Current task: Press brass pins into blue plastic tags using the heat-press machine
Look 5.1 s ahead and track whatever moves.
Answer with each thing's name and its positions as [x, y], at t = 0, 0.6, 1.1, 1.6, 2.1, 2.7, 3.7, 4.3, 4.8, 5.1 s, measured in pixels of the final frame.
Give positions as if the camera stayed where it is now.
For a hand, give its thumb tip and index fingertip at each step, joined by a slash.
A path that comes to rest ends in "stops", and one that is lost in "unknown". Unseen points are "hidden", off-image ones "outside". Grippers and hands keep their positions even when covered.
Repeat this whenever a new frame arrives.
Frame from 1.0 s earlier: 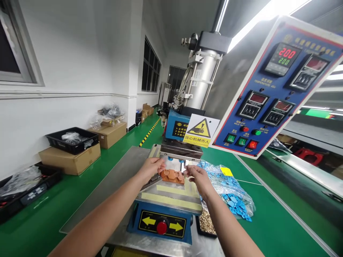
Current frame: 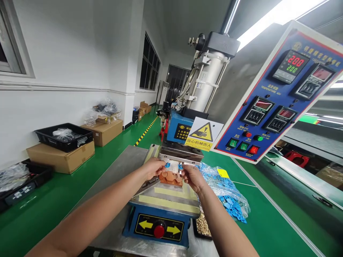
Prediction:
blue plastic tag: [192, 197] outside hidden hidden hidden hidden hidden hidden hidden hidden
blue plastic tag: [181, 168] outside hidden hidden hidden hidden hidden hidden hidden hidden
blue plastic tag: hidden hidden hidden hidden hidden hidden [163, 181] [165, 175] stops
right hand: [180, 165]/[181, 171] outside outside outside [231, 212]/[230, 212] [231, 215]/[229, 215] [195, 191]/[192, 192] [175, 177]/[172, 177] [176, 179]/[172, 177] [176, 181]/[172, 177]

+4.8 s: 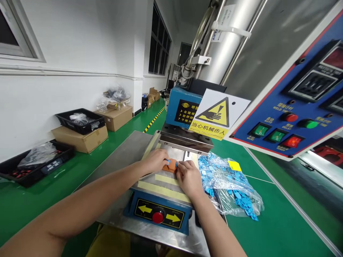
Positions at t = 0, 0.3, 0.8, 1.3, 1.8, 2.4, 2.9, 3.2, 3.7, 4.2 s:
small brass pin: hidden hidden hidden hidden hidden hidden [221, 207] [222, 207] [207, 200] [189, 179]
left hand: [168, 161]/[170, 162] [168, 161]/[169, 163] [167, 167]/[171, 163] [179, 186]/[183, 176] [205, 212]/[209, 214] [206, 213]/[209, 216] [216, 226]/[223, 228] [206, 224]/[212, 222] [186, 219]/[193, 217] [167, 208]/[175, 205]
right hand: [179, 167]/[175, 165] [179, 169]/[175, 165] [178, 170]/[175, 162] [194, 182]/[197, 168] [214, 220]/[213, 219] [213, 216]/[210, 218] [225, 211]/[219, 206] [224, 212]/[222, 206] [210, 203]/[207, 198] [192, 181]/[190, 178]

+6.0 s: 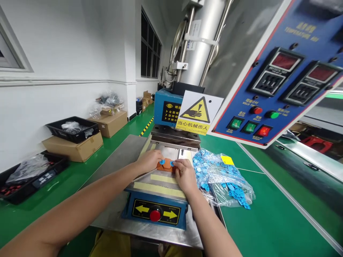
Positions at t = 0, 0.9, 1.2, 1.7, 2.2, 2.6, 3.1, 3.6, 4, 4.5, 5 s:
small brass pin: hidden hidden hidden hidden [213, 206] [214, 200] [178, 161] hidden hidden hidden hidden
left hand: [160, 158]/[164, 162] [202, 207]/[205, 210] [202, 208]/[204, 211] [205, 210]/[205, 214] [204, 218]/[209, 223] [194, 217]/[195, 218] [158, 181]/[164, 182] [160, 160]/[164, 163] [161, 160]/[165, 163] [160, 161]/[165, 160] [160, 161]/[163, 165]
right hand: [178, 168]/[171, 164] [208, 211]/[206, 215] [207, 211]/[206, 215] [210, 212]/[209, 216] [214, 208]/[212, 209] [215, 202]/[214, 201] [178, 162]/[178, 164] [173, 159]/[171, 162] [175, 160]/[169, 160] [177, 162]/[171, 160] [179, 165]/[171, 163]

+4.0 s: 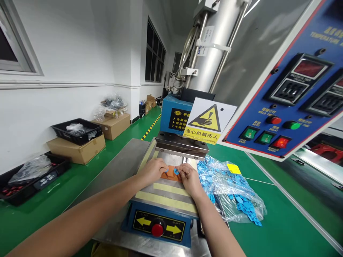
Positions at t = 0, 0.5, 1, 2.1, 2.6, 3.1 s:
left hand: [165, 168]/[168, 171] [164, 169]/[169, 168] [164, 169]/[166, 174] [123, 207]/[129, 202] [125, 178]/[129, 180] [128, 174]/[131, 175]
right hand: [179, 169]/[173, 169] [181, 170]/[175, 168] [183, 174]/[175, 171] [194, 232]/[195, 219] [197, 237]/[201, 225] unknown

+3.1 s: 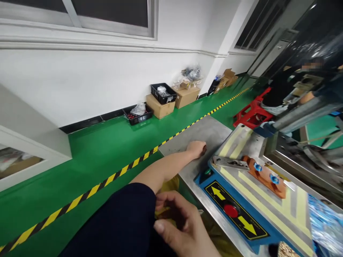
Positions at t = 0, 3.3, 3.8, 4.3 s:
right hand: [156, 228]/[156, 203] [179, 249]/[181, 234] outside outside

